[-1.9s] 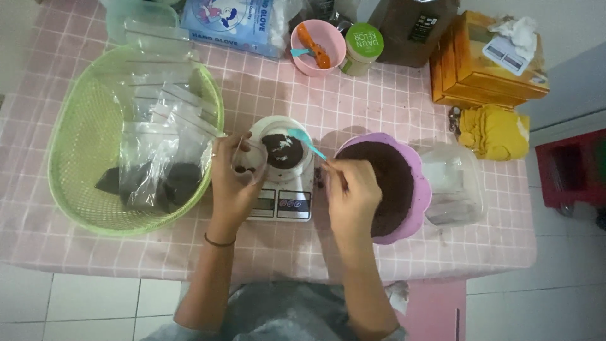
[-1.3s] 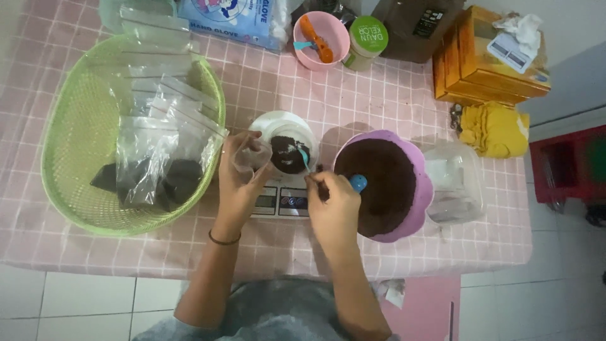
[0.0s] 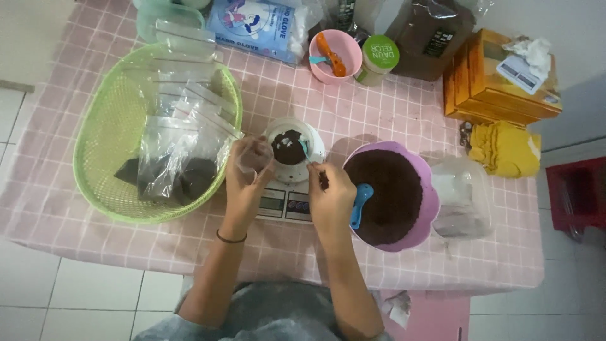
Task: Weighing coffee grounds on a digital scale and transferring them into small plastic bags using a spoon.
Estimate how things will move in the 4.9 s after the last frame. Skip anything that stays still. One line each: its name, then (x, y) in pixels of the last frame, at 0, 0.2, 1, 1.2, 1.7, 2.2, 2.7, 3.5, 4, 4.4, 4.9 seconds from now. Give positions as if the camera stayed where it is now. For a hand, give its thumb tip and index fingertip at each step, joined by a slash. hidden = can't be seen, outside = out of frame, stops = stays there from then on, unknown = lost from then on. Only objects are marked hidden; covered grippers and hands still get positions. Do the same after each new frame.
teal plastic spoon: (307, 154) (300, 162) (316, 162) (316, 166) (313, 163) (307, 148) (307, 149) (290, 169) (299, 164) (313, 177) (297, 186)
small clear zip bag: (255, 159) (254, 163) (273, 166) (281, 164) (272, 168) (245, 151) (245, 152) (252, 164) (255, 171) (277, 163) (282, 165)
left hand: (274, 157)/(260, 144) (274, 163)/(260, 148) (291, 172)/(277, 150) (295, 174)/(282, 144) (290, 169)/(278, 151) (266, 153)/(254, 139) (263, 153)/(250, 141) (272, 168)/(262, 151) (277, 175)/(265, 153) (295, 170)/(282, 141) (295, 183)/(284, 144)
right hand: (310, 165)/(313, 170) (309, 173)/(312, 179) (335, 176)/(337, 180) (335, 181)/(339, 189) (332, 196)/(333, 198) (310, 161)/(311, 166) (309, 161)/(310, 160) (294, 185)/(298, 193) (305, 184)/(310, 197) (320, 203)/(331, 218) (302, 207)/(310, 216)

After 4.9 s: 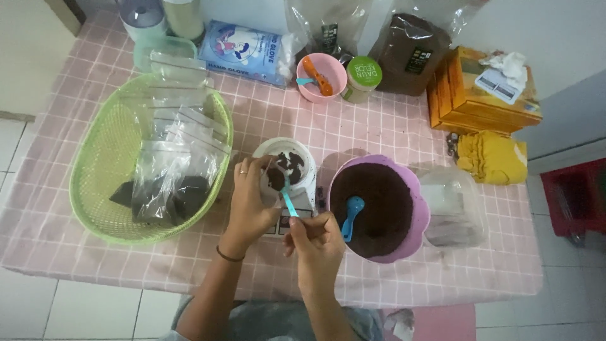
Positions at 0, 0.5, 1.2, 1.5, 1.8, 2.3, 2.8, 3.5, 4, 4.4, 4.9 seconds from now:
teal plastic spoon: (288, 201) (307, 176) (291, 167) (272, 176) (294, 176) (277, 188) (277, 182) (295, 182) (293, 195) (291, 201) (310, 187)
small clear zip bag: (273, 181) (256, 177) (246, 169) (236, 167) (241, 170) (245, 177) (253, 178) (254, 181) (264, 184) (267, 188) (259, 188)
left hand: (286, 198)/(274, 161) (274, 184)/(262, 159) (258, 181)/(265, 169) (256, 161)/(259, 151) (253, 174)/(265, 157) (257, 181)/(265, 157) (262, 188)/(264, 167) (272, 188)/(260, 163) (281, 199)/(266, 168) (284, 198)/(270, 169) (277, 198)/(264, 171)
right hand: (293, 220)/(302, 229) (310, 202)/(312, 201) (295, 188)/(294, 194) (281, 194)/(276, 206) (295, 197)/(289, 208) (277, 207)/(283, 218) (282, 199)/(293, 208) (305, 203)/(311, 211) (307, 222)/(319, 226) (304, 226)/(314, 233) (314, 221)/(319, 225)

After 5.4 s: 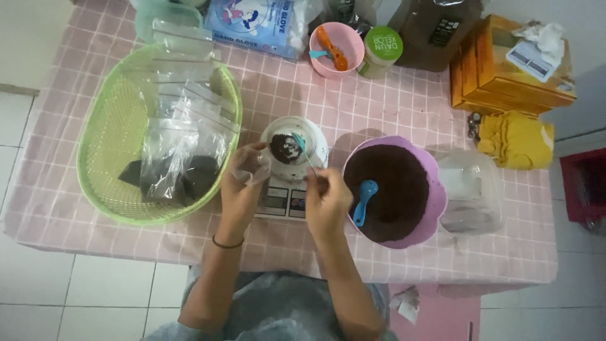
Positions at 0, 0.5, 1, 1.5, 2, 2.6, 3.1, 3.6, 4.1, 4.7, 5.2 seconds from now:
teal plastic spoon: (306, 154) (295, 164) (289, 169) (295, 169) (286, 166) (305, 165) (304, 182) (327, 187) (355, 192) (358, 197) (358, 197)
small clear zip bag: (254, 168) (259, 164) (255, 162) (259, 163) (264, 167) (264, 164) (278, 168) (274, 174) (290, 187) (310, 201) (318, 219)
left hand: (267, 165)/(262, 153) (273, 172)/(276, 161) (267, 149)/(277, 156) (277, 163)/(279, 142) (280, 167)/(279, 144) (286, 167)/(275, 146) (297, 176)/(282, 154) (292, 180)/(281, 161) (300, 188)/(291, 174) (317, 224)/(309, 164) (307, 206)/(313, 178)
right hand: (310, 167)/(312, 177) (309, 180)/(307, 188) (301, 183)/(300, 194) (303, 192)/(304, 202) (289, 188)/(297, 194) (313, 188)/(320, 194) (316, 207)/(325, 209) (331, 219)/(335, 228) (349, 202)/(356, 203) (316, 209)/(315, 234) (326, 238)/(336, 211)

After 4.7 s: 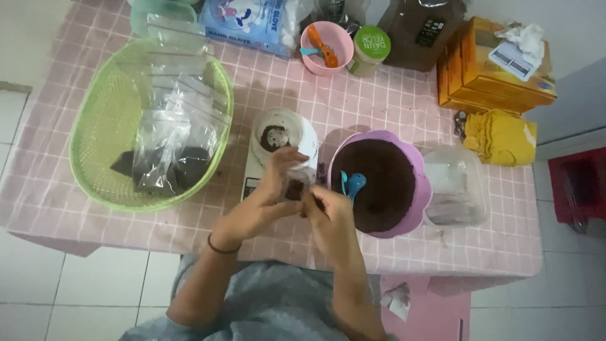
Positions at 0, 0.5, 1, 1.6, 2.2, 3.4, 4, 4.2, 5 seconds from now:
small clear zip bag: (297, 185) (305, 203) (311, 204) (309, 206) (301, 214) (307, 213) (306, 205) (304, 204) (305, 200)
left hand: (304, 205)/(296, 149) (294, 189)/(300, 162) (300, 207)/(303, 196) (292, 199)/(295, 187) (287, 212)/(297, 223) (304, 197)/(312, 211) (288, 204)/(299, 192) (284, 198)/(293, 189) (292, 209)/(301, 188)
right hand: (303, 194)/(302, 217) (313, 222)/(322, 196) (315, 212)/(325, 201) (307, 220)/(296, 202) (321, 210)/(313, 208) (329, 194)/(322, 199) (281, 220)/(305, 190) (293, 206)/(317, 187) (334, 187)/(331, 163)

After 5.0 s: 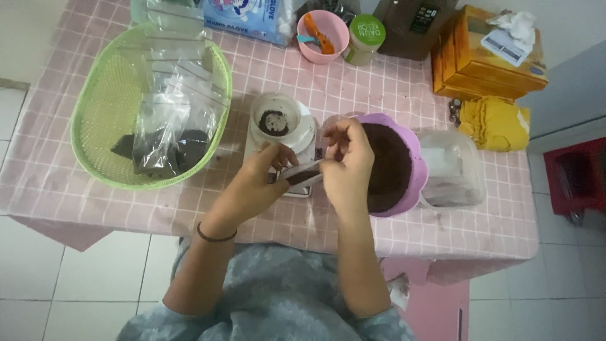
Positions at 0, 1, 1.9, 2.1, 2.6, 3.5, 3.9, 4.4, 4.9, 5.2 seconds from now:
small clear zip bag: (302, 173) (285, 155) (287, 139) (282, 141) (284, 148) (299, 159) (305, 157) (301, 172) (308, 161) (307, 164)
left hand: (290, 183)/(298, 162) (291, 175)/(251, 119) (300, 157)/(289, 155) (285, 147)/(282, 154) (275, 156)/(268, 144) (290, 161)/(277, 136) (295, 172)/(278, 147) (282, 171)/(278, 147) (300, 162)/(288, 143) (292, 160)/(275, 137)
right hand: (330, 161)/(327, 135) (313, 164)/(313, 144) (306, 152)/(309, 109) (302, 157)/(294, 119) (283, 163)/(291, 151) (314, 148)/(313, 155) (321, 148)/(319, 155) stops

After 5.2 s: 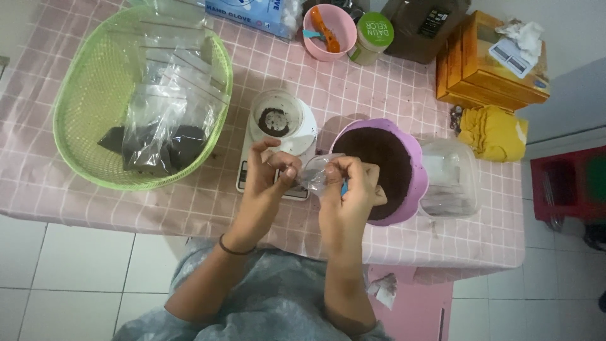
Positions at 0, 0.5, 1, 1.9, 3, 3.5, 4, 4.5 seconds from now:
small clear zip bag: (312, 175) (302, 178) (303, 181) (284, 177) (283, 149) (356, 144) (362, 148) (360, 149)
clear plastic cup: (276, 116) (276, 116) (276, 116) (276, 116) (386, 123) (457, 128) (451, 134) (462, 138)
left hand: (296, 170)/(279, 143) (288, 165)/(281, 146) (288, 163)/(301, 166) (275, 187)/(274, 149) (273, 172)/(273, 116) (348, 160)/(347, 121) (353, 159)/(350, 126) (350, 162)/(348, 127)
right hand: (331, 164)/(328, 170) (313, 166)/(312, 176) (316, 175)/(307, 176) (293, 190)/(291, 178) (403, 146)/(416, 132) (460, 153)/(469, 149) (455, 157)/(462, 152) (461, 161)/(472, 160)

